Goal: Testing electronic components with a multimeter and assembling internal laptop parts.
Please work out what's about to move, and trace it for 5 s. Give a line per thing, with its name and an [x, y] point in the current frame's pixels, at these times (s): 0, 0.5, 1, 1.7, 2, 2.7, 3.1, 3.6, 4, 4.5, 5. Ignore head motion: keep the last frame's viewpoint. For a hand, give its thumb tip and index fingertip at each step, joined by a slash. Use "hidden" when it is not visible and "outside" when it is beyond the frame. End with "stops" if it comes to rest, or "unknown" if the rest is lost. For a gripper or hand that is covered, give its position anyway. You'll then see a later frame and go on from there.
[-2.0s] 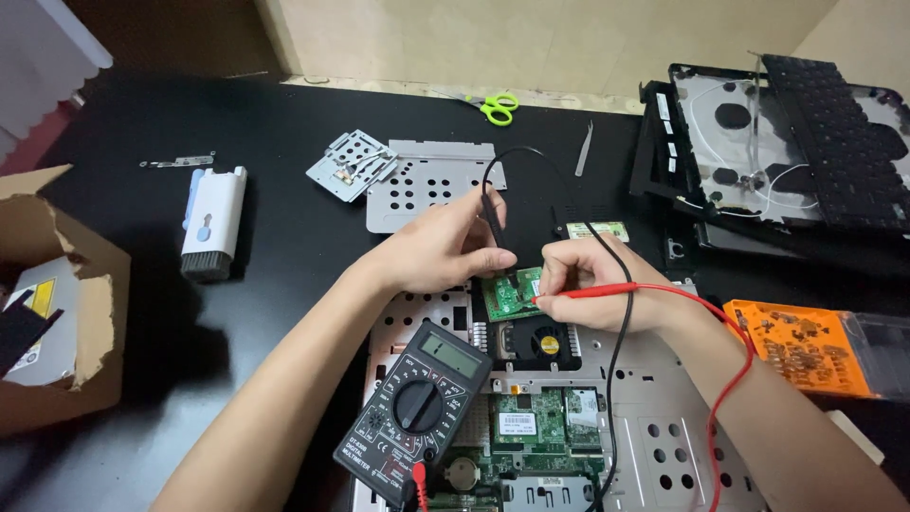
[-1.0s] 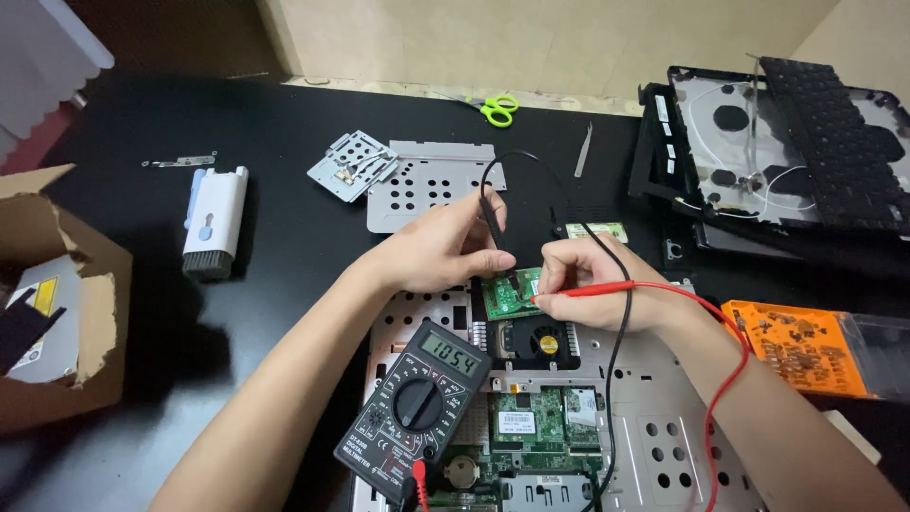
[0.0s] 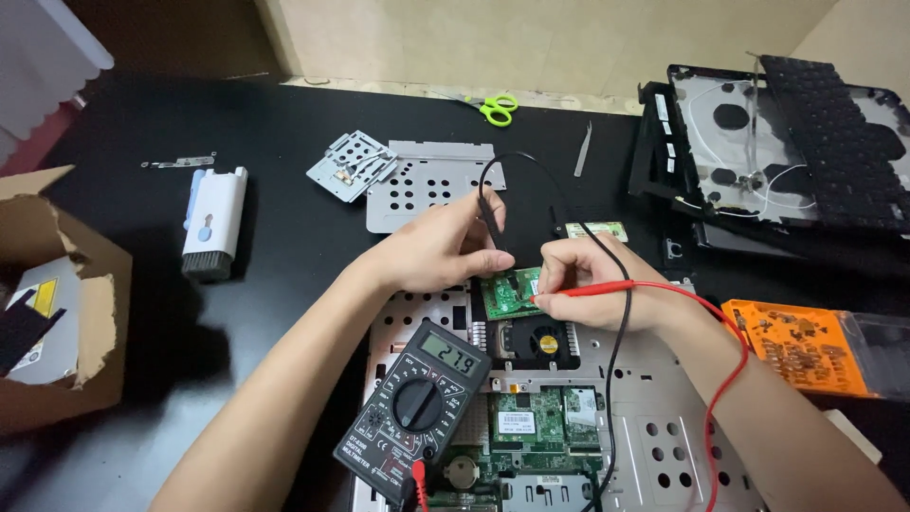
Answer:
left hand: [508, 259]/[499, 233] [506, 240]/[495, 228] [501, 233]/[491, 223] stops
right hand: [544, 306]/[549, 304] [546, 289]/[551, 287] stops

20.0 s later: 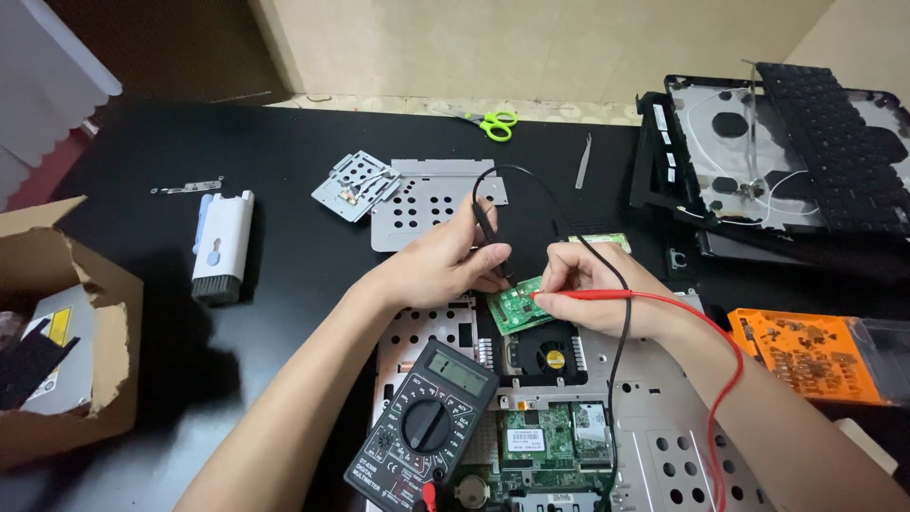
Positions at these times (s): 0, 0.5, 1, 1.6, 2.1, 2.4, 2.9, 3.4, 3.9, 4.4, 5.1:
red multimeter probe: [582, 294] [581, 295] [582, 295] [581, 294] [585, 292] [583, 295] [582, 295] [583, 295] [588, 290] [594, 280] [532, 382]
left hand: [505, 247]/[496, 238] [504, 247]/[496, 240] [506, 248]/[497, 240] [505, 246]/[497, 239] [505, 248]/[499, 239] [504, 247]/[496, 239] [505, 248]/[497, 240] [505, 246]/[497, 238] [505, 247]/[496, 236] [491, 248]/[496, 250] [427, 431]/[406, 421]
right hand: [544, 303]/[551, 299] [545, 304]/[549, 299] [546, 303]/[549, 300] [544, 303]/[548, 299] [543, 300]/[551, 295] [543, 302]/[550, 298] [544, 302]/[549, 299] [544, 302]/[549, 299] [544, 297]/[551, 293] [592, 269]/[565, 275] [492, 421]/[493, 397]

